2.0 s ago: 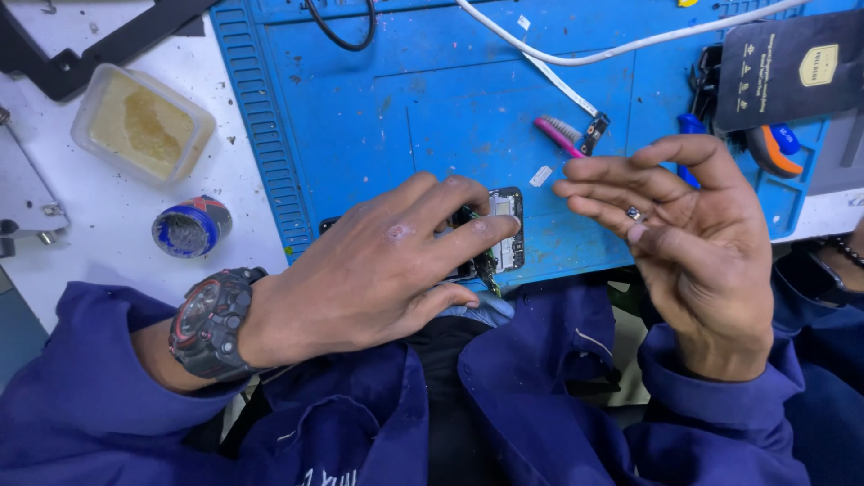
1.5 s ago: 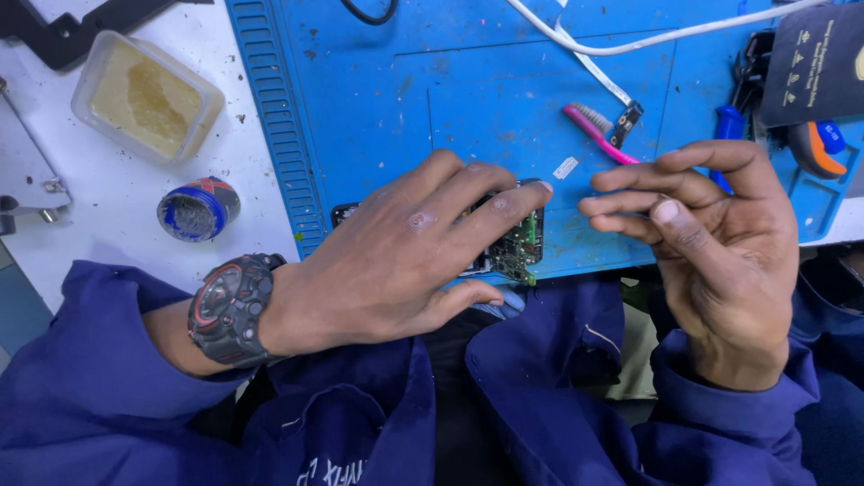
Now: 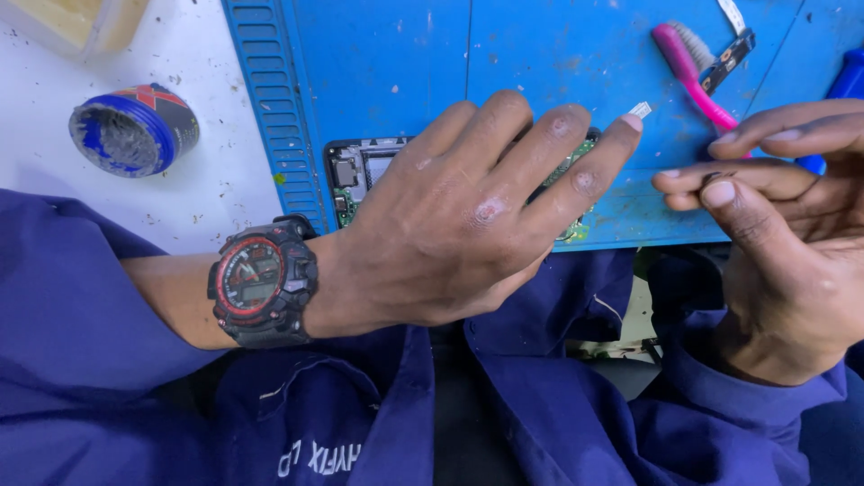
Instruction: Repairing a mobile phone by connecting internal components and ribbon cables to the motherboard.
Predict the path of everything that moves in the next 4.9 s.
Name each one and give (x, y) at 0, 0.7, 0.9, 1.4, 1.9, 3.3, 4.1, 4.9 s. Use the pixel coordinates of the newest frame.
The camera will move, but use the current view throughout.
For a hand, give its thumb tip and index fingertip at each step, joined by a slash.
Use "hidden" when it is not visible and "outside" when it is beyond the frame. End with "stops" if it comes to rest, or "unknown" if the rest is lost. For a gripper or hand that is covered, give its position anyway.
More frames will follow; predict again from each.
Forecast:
green phone motherboard: (572, 203) (568, 189) (565, 186) (553, 186) (552, 182) (551, 174) (573, 234) (581, 244)
small black camera module with flex tab: (717, 177) (701, 191) (675, 185) (636, 192) hidden (649, 207) (643, 160) (643, 160)
left hand: (569, 171)/(632, 118) (572, 149)/(668, 103) (594, 146)/(672, 100) (600, 140)/(663, 88) (602, 151)/(663, 85) (597, 143)/(664, 95) (560, 246)/(679, 125) (573, 271)/(694, 148)
right hand: (707, 178)/(722, 166) (699, 183)/(728, 176) (671, 188)/(702, 174) (621, 196)/(647, 165) (620, 197)/(658, 155) (640, 209)/(663, 202) (719, 172)/(675, 176) outside

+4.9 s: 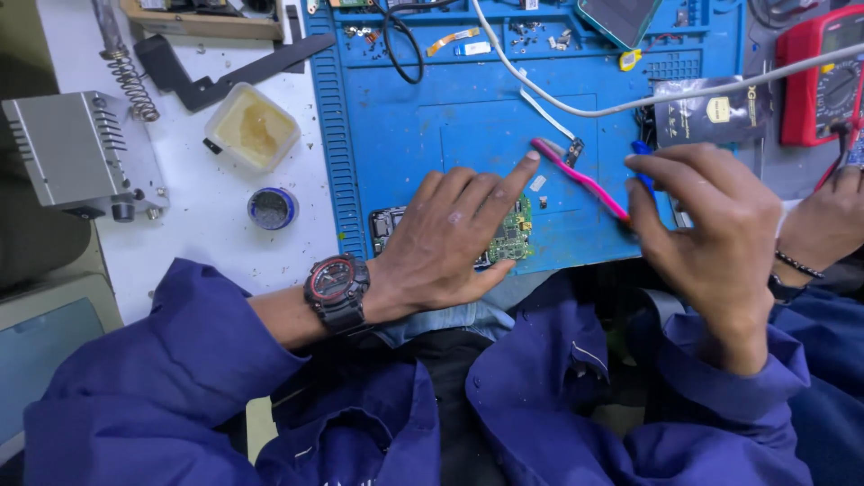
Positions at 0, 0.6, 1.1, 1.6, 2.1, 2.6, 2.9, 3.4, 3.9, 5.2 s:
left hand: (518, 266)/(532, 164) (517, 271)/(532, 167) (516, 267)/(526, 168) (511, 267)/(521, 191) (514, 270)/(524, 196) (517, 256)/(520, 197) (518, 255)/(516, 197) (517, 258)/(515, 200) stops
right hand: (639, 174)/(632, 163) (549, 20)/(492, 3) unknown

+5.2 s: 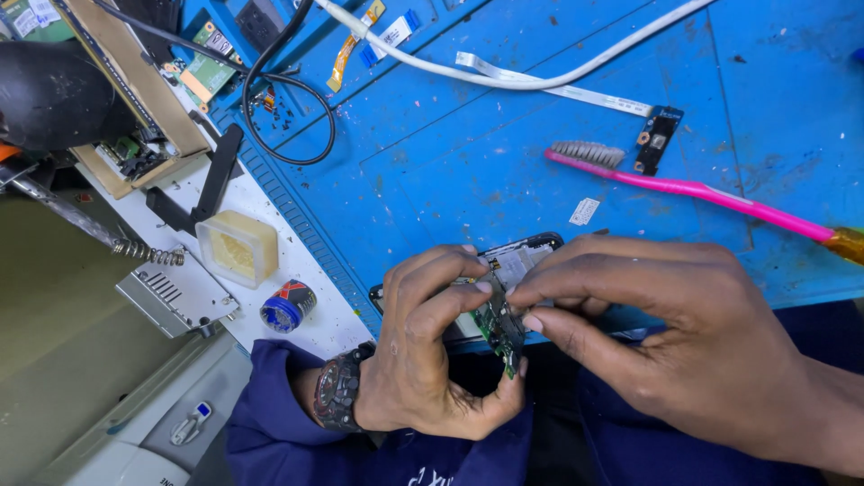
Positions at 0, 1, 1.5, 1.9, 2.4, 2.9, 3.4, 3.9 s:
small camera module with gold connector: (517, 311) (507, 315) (495, 314) hidden hidden hidden hidden hidden
left hand: (520, 358)/(480, 295) (513, 364)/(475, 298) (512, 363)/(466, 311) (508, 365)/(465, 310) (511, 362)/(466, 313) (463, 326)/(474, 312) (448, 323)/(482, 297) (449, 314)/(485, 292)
right hand: (538, 327)/(512, 290) (527, 330)/(499, 296) (513, 322)/(487, 297) (512, 316)/(480, 297) (510, 317)/(479, 293) (507, 317)/(481, 296) (505, 318)/(486, 288) (507, 326)/(486, 295)

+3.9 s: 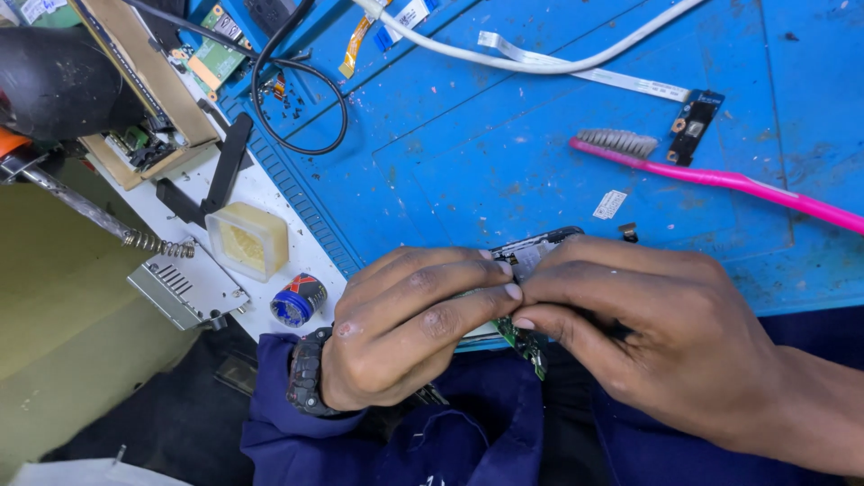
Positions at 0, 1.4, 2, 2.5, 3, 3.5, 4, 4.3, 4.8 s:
green phone motherboard: (521, 336) (511, 331) (512, 333) (514, 333) (519, 336) (518, 334) (525, 335) (508, 335) (545, 331)
left hand: (473, 316)/(510, 294) (463, 316)/(500, 294) (468, 318)/(505, 291) (469, 319)/(508, 294) (475, 318)/(513, 289) (485, 315)/(511, 290) (478, 323)/(521, 287) (477, 326)/(495, 284) (565, 348)/(506, 283)
right hand: (531, 329)/(509, 296) (539, 398)/(520, 321) (544, 399)/(514, 323) (529, 385)/(518, 330) (536, 383)/(519, 324) (533, 387)/(525, 319) (544, 384)/(527, 316) (541, 391)/(522, 315) (588, 349)/(573, 295)

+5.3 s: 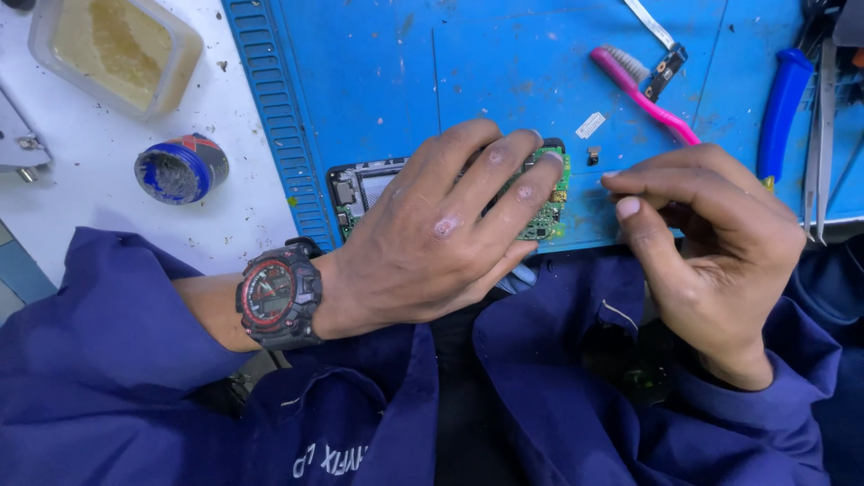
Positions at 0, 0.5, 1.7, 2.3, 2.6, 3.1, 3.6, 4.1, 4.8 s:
green phone motherboard: (543, 200) (545, 201) (549, 187) (550, 186) (553, 181) (559, 180) (556, 180) stops
small camera module with gold connector: (558, 196) (558, 194) (562, 189) hidden hidden hidden hidden hidden (569, 181)
left hand: (537, 243)/(551, 158) (553, 215)/(563, 147) (561, 201)/(545, 185) (569, 184)/(576, 169) (578, 183)/(581, 174) (597, 206)/(585, 165) (588, 203)/(584, 158) (592, 198)/(584, 171) (583, 180)/(584, 176)
right hand: (623, 186)/(615, 183) (554, 230)/(583, 166) (572, 222)/(576, 193) (575, 235)/(578, 201) (576, 239)/(575, 201) (578, 243)/(578, 202) (574, 251)/(578, 208) (581, 249)/(573, 204) (588, 239)/(574, 205)

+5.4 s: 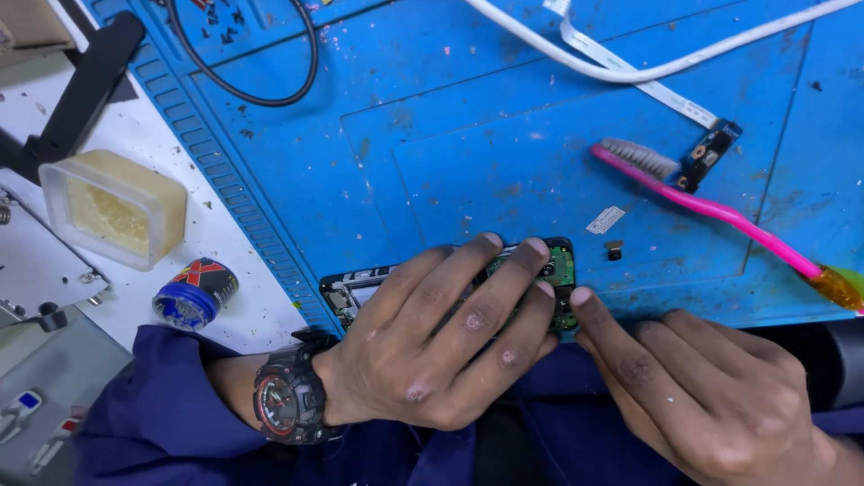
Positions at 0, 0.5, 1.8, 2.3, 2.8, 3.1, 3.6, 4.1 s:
green phone motherboard: (543, 286) (532, 288) (532, 307) (527, 320) (518, 325) (510, 332) (508, 335) (514, 330)
small camera module with gold connector: (563, 293) hidden (538, 313) (543, 322) (540, 337) (533, 344) (533, 347) (539, 339)
left hand: (557, 343)/(549, 288) (536, 323)/(540, 294) (510, 379)/(512, 327) (487, 363)/(495, 331) (372, 408)/(386, 417) (325, 421)/(335, 429) (348, 421)/(359, 418) (363, 392)/(354, 397)
right hand: (584, 330)/(579, 297) (569, 328)/(570, 293) (596, 334)/(567, 298) (575, 348)/(572, 333) (525, 374)/(530, 361) (529, 377)/(529, 361) (517, 375)/(525, 364) (521, 369)/(531, 370)

